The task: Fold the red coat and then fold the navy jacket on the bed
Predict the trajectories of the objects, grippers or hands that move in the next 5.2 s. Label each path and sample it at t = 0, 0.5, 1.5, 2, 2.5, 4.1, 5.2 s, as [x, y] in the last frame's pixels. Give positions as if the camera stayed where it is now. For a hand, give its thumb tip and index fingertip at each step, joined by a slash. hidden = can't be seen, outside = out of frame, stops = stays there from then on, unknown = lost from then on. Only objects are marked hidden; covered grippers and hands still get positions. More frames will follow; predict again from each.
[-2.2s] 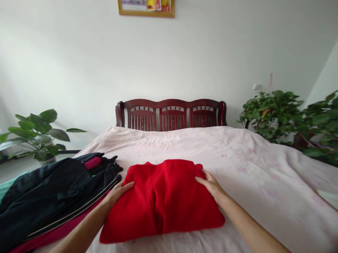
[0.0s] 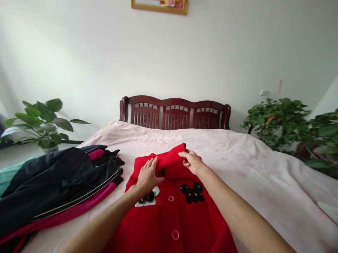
red coat: [169, 200] [165, 199] [160, 201] [161, 201] [166, 204] [167, 239] [166, 197]
left hand: [161, 176]/[157, 158] [106, 164]/[106, 160] [98, 174]/[100, 169] [135, 150]/[136, 149] [160, 181]/[157, 166] outside/[127, 250] unknown
right hand: [178, 154]/[179, 152] [188, 179]/[183, 166] [157, 182]/[158, 170] [157, 179]/[158, 169] [163, 186]/[163, 183] unknown

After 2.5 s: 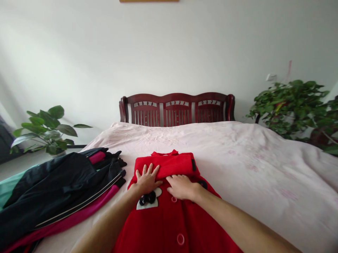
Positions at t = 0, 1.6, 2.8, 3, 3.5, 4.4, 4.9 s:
red coat: [170, 204] [172, 242] [168, 198] [167, 190] [167, 198] [169, 176] [170, 196]
left hand: [162, 180]/[159, 165] outside unknown

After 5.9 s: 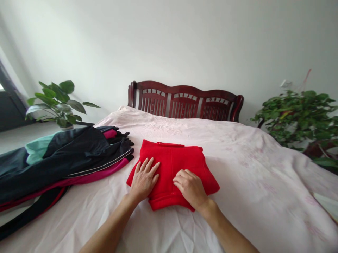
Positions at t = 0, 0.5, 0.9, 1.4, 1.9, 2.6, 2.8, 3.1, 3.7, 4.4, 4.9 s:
right hand: [176, 182]/[174, 182] [189, 175]/[186, 178] [245, 198]/[250, 212] [185, 169]/[183, 156] [191, 166]/[187, 162] [183, 184]/[183, 190] [188, 164]/[186, 167] [181, 155]/[180, 158] [190, 151]/[187, 153] [184, 153]/[183, 154] [184, 154]/[183, 156]

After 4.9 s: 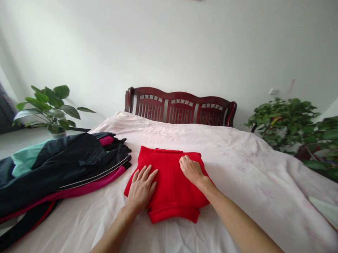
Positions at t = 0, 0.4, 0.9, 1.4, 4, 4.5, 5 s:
red coat: [170, 183] [170, 183] [170, 183] [175, 179] hidden hidden [262, 176]
left hand: [155, 181]/[158, 170] [155, 181]/[158, 170] [140, 172]/[134, 164] [144, 172]/[144, 175] [162, 195]/[163, 193] [162, 194]/[164, 194] [162, 202]/[168, 197]
right hand: [183, 161]/[182, 163] [252, 183]/[248, 188] [232, 205]/[228, 200] [208, 200]/[195, 192] unknown

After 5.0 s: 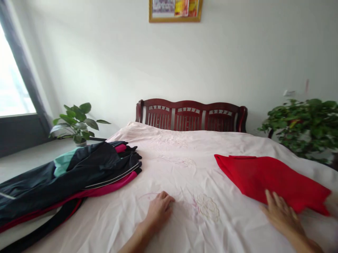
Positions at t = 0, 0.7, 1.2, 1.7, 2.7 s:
red coat: [269, 181] [262, 180] stops
navy jacket with mint panels: [61, 172] [61, 172] [10, 196] [62, 205] [144, 218]
left hand: [169, 207]/[175, 203] [120, 216]/[128, 201] [30, 206]/[29, 192] unknown
right hand: [262, 200]/[261, 186] [208, 213]/[202, 203] [207, 211]/[203, 204] [207, 210]/[203, 201] [202, 216]/[201, 199]

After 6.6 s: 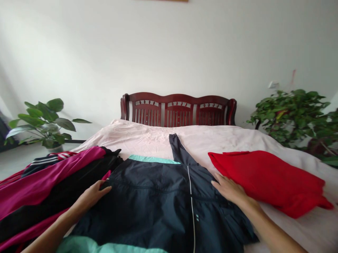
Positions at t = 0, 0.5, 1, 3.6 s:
navy jacket with mint panels: [161, 200] [160, 207] [153, 220] [162, 222]
right hand: [213, 181]/[213, 175] [228, 190]/[225, 181] outside [250, 218]/[251, 215]

